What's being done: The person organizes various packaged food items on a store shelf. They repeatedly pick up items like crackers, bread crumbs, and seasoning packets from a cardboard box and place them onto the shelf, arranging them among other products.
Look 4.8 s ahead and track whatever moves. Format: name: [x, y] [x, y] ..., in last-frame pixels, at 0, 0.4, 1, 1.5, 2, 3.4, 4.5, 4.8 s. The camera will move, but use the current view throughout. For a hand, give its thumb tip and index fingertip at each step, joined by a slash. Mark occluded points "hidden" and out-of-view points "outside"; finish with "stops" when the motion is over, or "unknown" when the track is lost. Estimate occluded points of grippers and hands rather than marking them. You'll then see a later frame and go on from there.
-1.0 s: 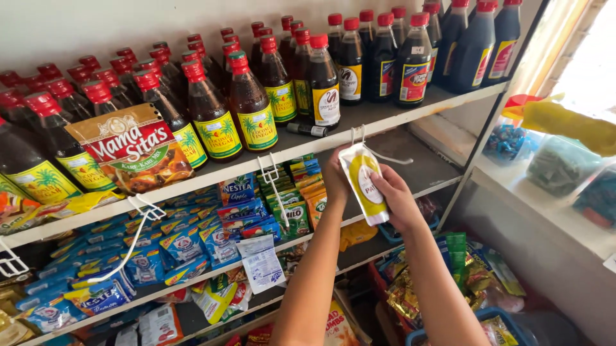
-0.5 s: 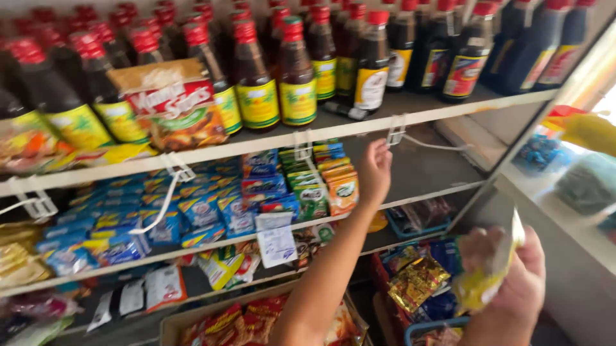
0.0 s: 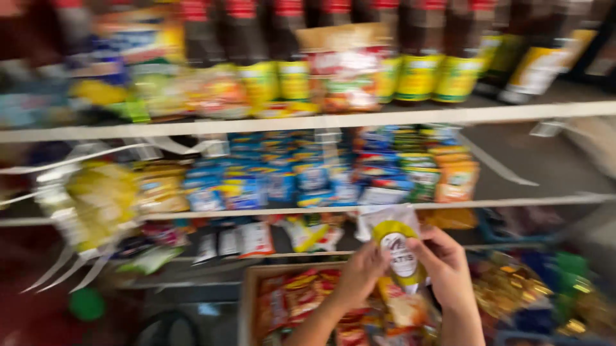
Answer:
yellow and white patis pouch: [397, 252] [182, 263] [32, 250] [35, 254] [65, 230] hidden [64, 227] [64, 227]
red Nagaraya cracker nut packet: hidden hidden hidden hidden hidden [364, 311] [329, 296] [284, 288]
left hand: [383, 251]/[396, 244] [173, 258]/[181, 252] [4, 248]/[23, 235] [3, 252]/[21, 236] [60, 228]/[74, 228] [373, 328]/[372, 322] [320, 321]/[319, 307] [270, 281]/[266, 269]
right hand: [413, 243]/[413, 243] [186, 221]/[184, 221] outside outside [36, 201]/[37, 191] [375, 324]/[372, 320] [346, 281]/[340, 281] [297, 268]/[290, 268]

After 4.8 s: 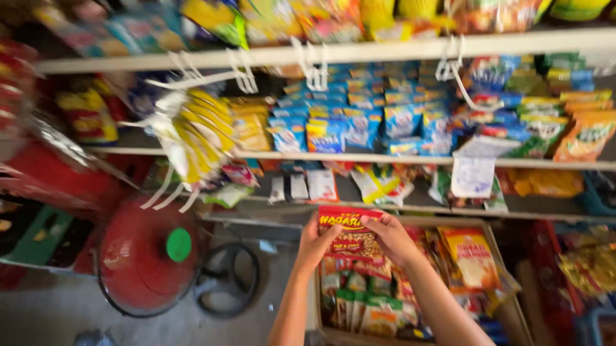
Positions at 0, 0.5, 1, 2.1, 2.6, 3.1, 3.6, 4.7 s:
red Nagaraya cracker nut packet: [350, 234] [243, 157] [158, 130] [193, 145] [242, 130] [260, 103] [217, 97] hidden
red Nagaraya cracker nut packet: hidden hidden hidden hidden hidden hidden [397, 272] [426, 298]
left hand: [338, 226]/[333, 214] [221, 151]/[226, 143] [86, 107]/[83, 90] [130, 113]/[128, 119] [203, 97]/[200, 98] [239, 114]/[241, 109] [330, 227]/[333, 226] [421, 300]/[414, 301]
right hand: [366, 217]/[358, 215] [233, 144]/[239, 141] [115, 97]/[116, 78] [148, 119]/[158, 114] [219, 96]/[225, 91] [257, 112]/[267, 108] [333, 234]/[334, 236] [438, 295]/[435, 295]

